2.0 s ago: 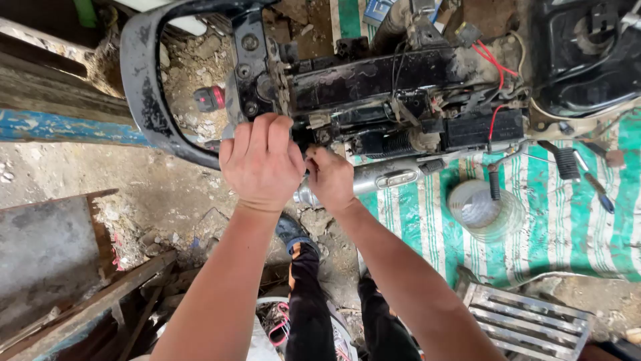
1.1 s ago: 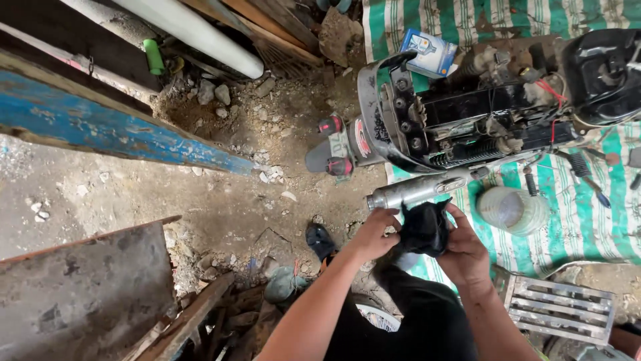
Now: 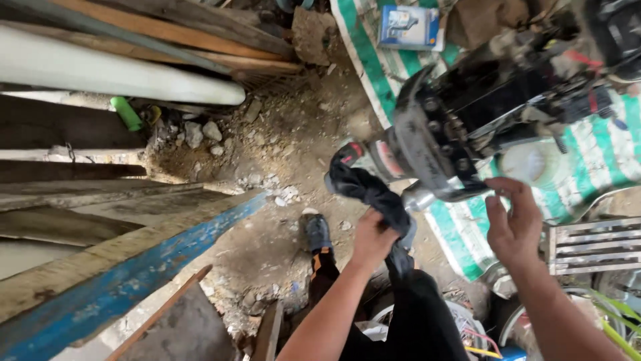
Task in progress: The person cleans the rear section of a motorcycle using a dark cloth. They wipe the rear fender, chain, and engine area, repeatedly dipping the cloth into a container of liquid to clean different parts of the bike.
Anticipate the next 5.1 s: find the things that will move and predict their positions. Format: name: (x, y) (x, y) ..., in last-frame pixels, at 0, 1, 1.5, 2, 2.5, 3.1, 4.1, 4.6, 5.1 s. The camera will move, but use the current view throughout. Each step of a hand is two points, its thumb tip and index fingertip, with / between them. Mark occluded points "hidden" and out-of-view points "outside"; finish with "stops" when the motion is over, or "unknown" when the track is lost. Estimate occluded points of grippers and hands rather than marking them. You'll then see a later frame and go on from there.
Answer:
dark cloth: (371, 194) (402, 164) (392, 128) (386, 151) (345, 147) (400, 145) (385, 146) (398, 143) (420, 149)
left hand: (403, 225)/(398, 222) (404, 195)/(412, 175) (406, 142)/(401, 147) (389, 130)/(383, 127) (389, 200)/(376, 181) (451, 171)/(424, 150) (435, 175)/(412, 169) (439, 154)/(422, 155) (419, 142)/(422, 147)
right hand: (496, 196)/(492, 182) (459, 175)/(452, 184) (461, 182)/(451, 188) (436, 190)/(432, 194) (439, 185)/(435, 191) (442, 186)/(439, 193) (439, 186)/(435, 188) stops

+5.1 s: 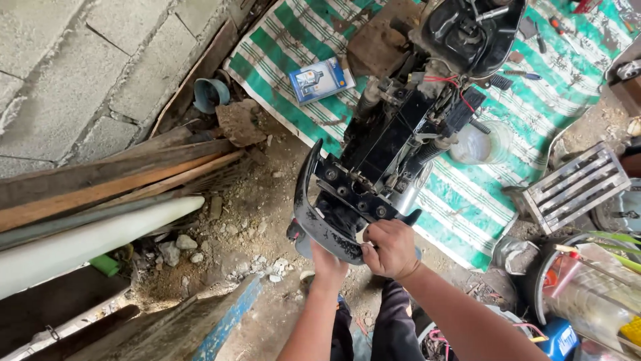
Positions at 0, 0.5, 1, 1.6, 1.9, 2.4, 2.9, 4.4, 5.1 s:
dark cloth: (339, 218) (336, 205) (324, 200) (322, 208) (321, 198) (321, 198) (311, 195) (324, 201) (328, 206)
left hand: (329, 219)/(344, 210) (307, 191)/(343, 186) (285, 199)/(311, 201) (338, 220)/(335, 215) (344, 201)/(340, 195) (338, 213)/(315, 188) (338, 213)/(311, 184) (359, 227)/(351, 225) (360, 221)/(350, 227)

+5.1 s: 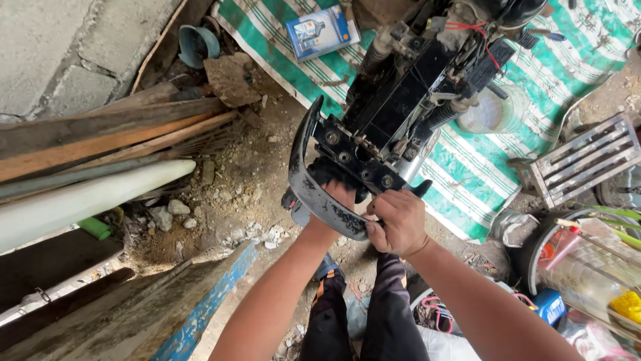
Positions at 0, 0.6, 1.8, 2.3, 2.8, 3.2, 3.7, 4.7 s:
dark cloth: (329, 173) (322, 169) (317, 160) (336, 184) (318, 171) (314, 175) (317, 174) (283, 287)
left hand: (363, 190)/(352, 196) (372, 183)/(358, 189) (375, 184)/(355, 173) (371, 235)/(368, 212) (370, 205)/(365, 182) (378, 206)/(360, 188) (380, 229)/(362, 181) (243, 290)/(252, 292)
right hand: (367, 226)/(371, 216) (364, 226)/(368, 215) (364, 228)/(367, 216) (441, 275)/(440, 269) (454, 288)/(450, 286) (452, 293)/(450, 296) (483, 299)/(480, 300) (524, 253)/(517, 252)

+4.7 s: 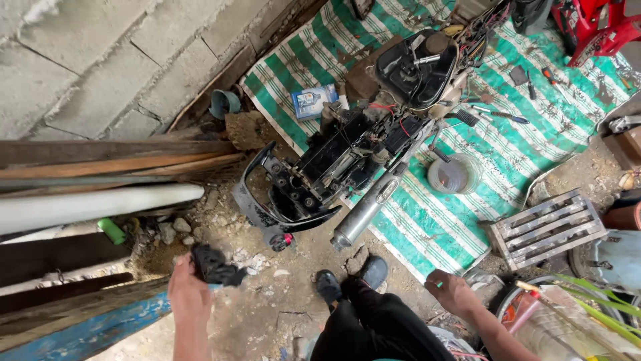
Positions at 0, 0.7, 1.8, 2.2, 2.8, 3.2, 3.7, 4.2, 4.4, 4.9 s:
dark cloth: (216, 267) (383, 234) (462, 175) (451, 177) (450, 190) (457, 182) (440, 192) (448, 182) (460, 185) (448, 183)
left hand: (186, 260)/(192, 265) (333, 215)/(372, 190) (454, 175)/(450, 173) (444, 186)/(437, 185) (437, 181)/(433, 188) (439, 189)/(441, 194) (431, 190)/(430, 198) (441, 173)/(434, 179) stops
right hand: (425, 283)/(425, 284) (420, 244)/(410, 228) (490, 199)/(484, 201) (450, 181)/(447, 183) (441, 192)/(442, 193) (463, 177)/(463, 180) (440, 191)/(443, 198) (446, 187)/(448, 191) (462, 185)/(465, 186) (436, 178)/(435, 182)

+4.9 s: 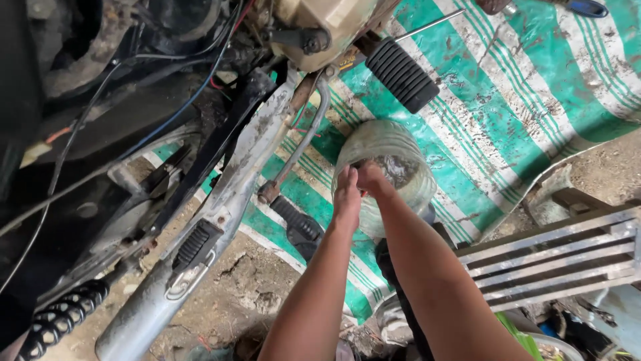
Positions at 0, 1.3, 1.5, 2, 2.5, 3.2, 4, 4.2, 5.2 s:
dark cloth: (369, 170) (389, 230) (412, 258) (390, 223) (377, 200) (415, 229) (405, 236) (431, 302) hidden
left hand: (352, 168)/(346, 166) (388, 194)/(384, 207) (423, 241)/(406, 248) (388, 198)/(372, 190) (388, 217)/(380, 237) (394, 194)/(385, 189) (406, 229)/(391, 218) (393, 286)/(404, 277) unknown
right hand: (352, 155)/(353, 157) (401, 187)/(391, 198) (396, 183)/(392, 190) (386, 177)/(365, 193) (383, 178)/(374, 194) (395, 195)/(373, 201) (411, 259)/(416, 247) (423, 321)/(445, 294) unknown

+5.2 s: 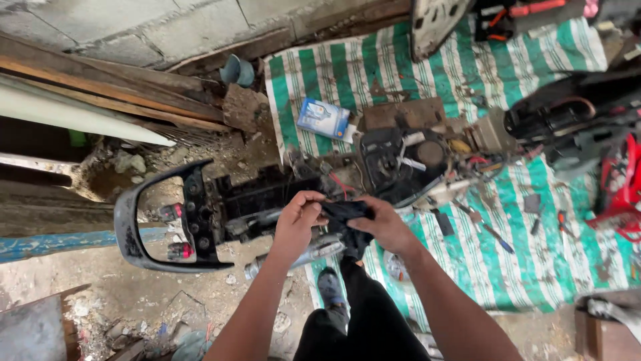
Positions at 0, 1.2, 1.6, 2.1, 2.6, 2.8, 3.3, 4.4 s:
dark cloth: (348, 221) (343, 178) (343, 174) (307, 199) (311, 197) (309, 198) (331, 191) (299, 173)
left hand: (315, 202)/(322, 199) (355, 244)/(352, 235) (360, 252)/(354, 240) (367, 258)/(360, 238) (363, 258)/(357, 239) (362, 258)/(356, 238) (362, 259)/(356, 239) (270, 173)/(264, 162)
right hand: (351, 224)/(353, 202) (351, 189)/(347, 187) (356, 190)/(347, 191) (309, 219)/(300, 218) (321, 209)/(311, 215) (320, 211)/(306, 214) (337, 212)/(326, 213) (299, 184)/(294, 176)

